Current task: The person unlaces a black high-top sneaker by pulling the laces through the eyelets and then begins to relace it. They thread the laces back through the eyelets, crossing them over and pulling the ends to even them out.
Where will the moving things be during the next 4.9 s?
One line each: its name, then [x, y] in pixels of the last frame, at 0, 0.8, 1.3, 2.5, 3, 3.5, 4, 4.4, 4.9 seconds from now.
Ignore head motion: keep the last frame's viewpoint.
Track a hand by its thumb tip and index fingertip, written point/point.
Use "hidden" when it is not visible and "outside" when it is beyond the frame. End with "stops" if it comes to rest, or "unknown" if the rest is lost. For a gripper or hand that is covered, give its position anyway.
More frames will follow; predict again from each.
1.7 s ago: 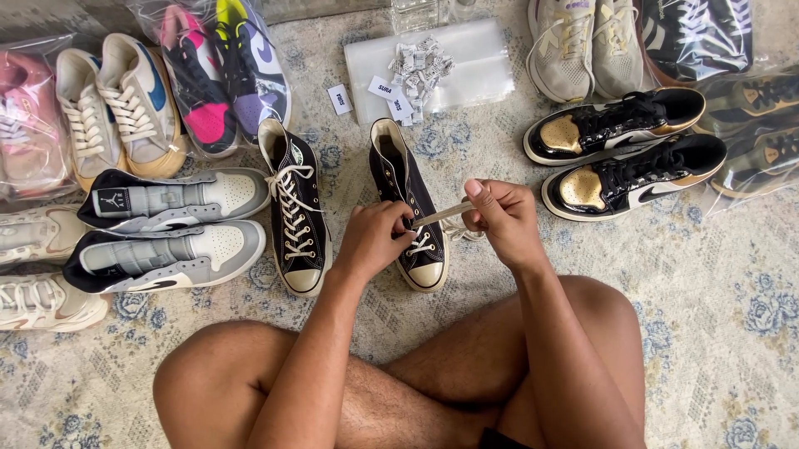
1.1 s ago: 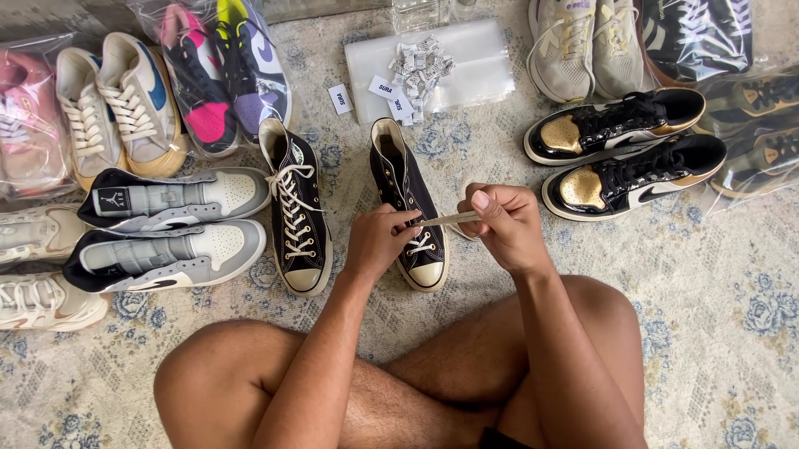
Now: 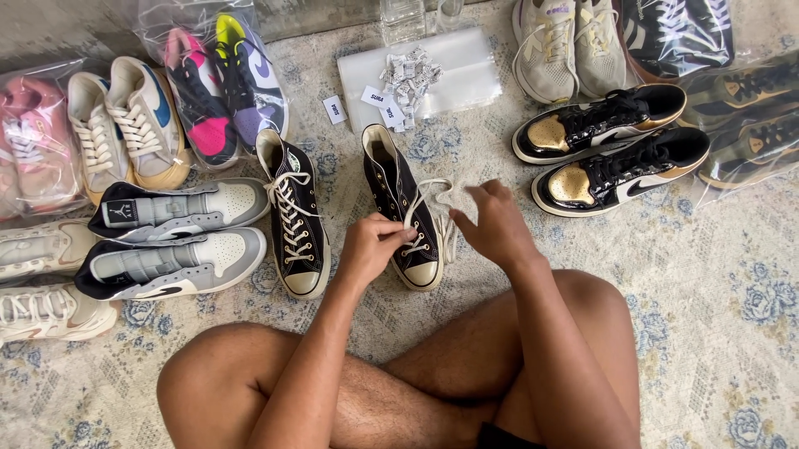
white shoelace: [422, 218] [408, 215] [405, 216] [415, 230] [411, 239] [409, 242] [419, 243] [416, 244] [411, 247]
left hand: [410, 234]/[404, 228] [406, 226]/[404, 218] [398, 213]/[402, 215] [296, 175]/[312, 181] [377, 252]/[370, 262] [342, 286]/[338, 252] [400, 240]/[396, 236] [384, 245]/[374, 238] [398, 244]/[395, 246]
right hand: [453, 211]/[467, 189] [408, 238]/[406, 230] [409, 235]/[411, 231] [547, 163]/[524, 167] [445, 248]/[445, 255] [448, 259]/[451, 264] [444, 265]/[447, 264] [443, 257]/[451, 250] [413, 244]/[421, 242]

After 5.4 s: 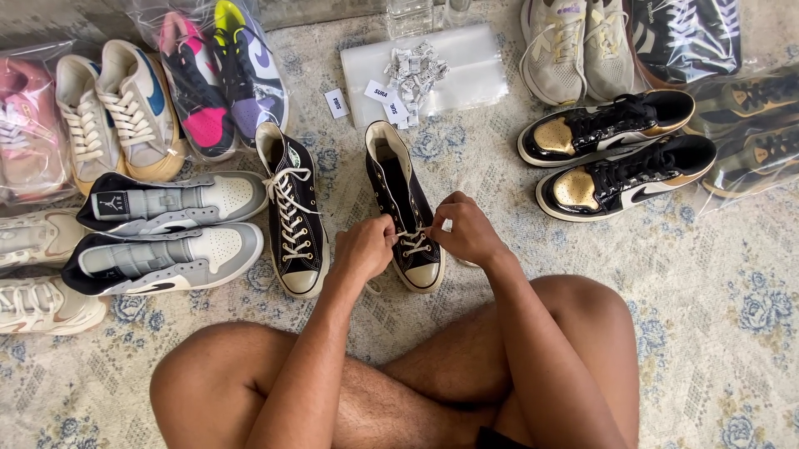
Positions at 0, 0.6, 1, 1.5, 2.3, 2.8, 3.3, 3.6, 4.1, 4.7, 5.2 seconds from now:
white shoelace: [413, 239] [418, 238] [418, 236] [416, 235] [425, 222] [406, 218] [402, 214] [410, 225] [414, 237] [402, 222] [393, 236]
left hand: [390, 243]/[387, 246] [395, 229]/[399, 233] [393, 202]/[404, 201] [387, 223]/[390, 235] [417, 209]/[417, 206] [362, 207]/[365, 217] [363, 194]/[365, 189] [369, 219]/[366, 192] [412, 222]/[418, 220] [358, 188]/[360, 183] [452, 260]/[459, 253]
right hand: [429, 235]/[436, 234] [427, 226]/[430, 229] [436, 215]/[439, 226] [443, 220]/[450, 233] [437, 213]/[439, 227] [458, 211]/[461, 230] [629, 191]/[620, 212] [584, 196]/[578, 224] [419, 225]/[423, 240] [471, 207]/[478, 228] [642, 178]/[628, 198]

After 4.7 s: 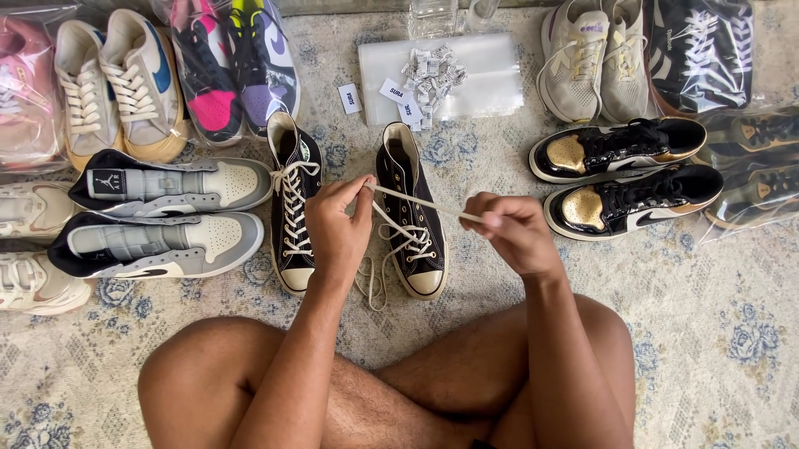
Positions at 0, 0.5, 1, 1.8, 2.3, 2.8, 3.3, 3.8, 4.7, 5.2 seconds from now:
white shoelace: [415, 224] [404, 238] [429, 241] [420, 238] [418, 238] [405, 235] stops
left hand: [371, 185]/[373, 180] [460, 266]/[467, 260] [435, 230]/[445, 195] [399, 202]/[412, 186] [396, 212]/[405, 202] [385, 224]/[389, 213] [393, 226]/[396, 218] [405, 225]/[406, 224] [386, 227]/[384, 227] [392, 228]/[389, 229]
right hand: [488, 216]/[492, 237] [666, 202]/[652, 221] [438, 215]/[442, 233] [424, 216]/[420, 214] [421, 224]/[415, 228] [422, 230]/[414, 222] [419, 231]/[420, 220] [416, 231]/[423, 225] [414, 229]/[430, 226] [417, 227]/[441, 205]

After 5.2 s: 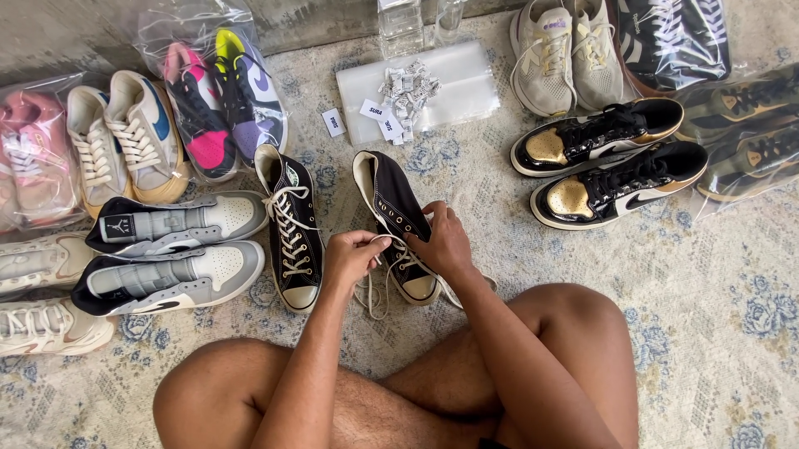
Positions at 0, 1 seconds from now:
left hand: [381, 242]/[379, 243] [364, 250]/[366, 235]
right hand: [407, 238]/[428, 215] [400, 236]/[395, 234]

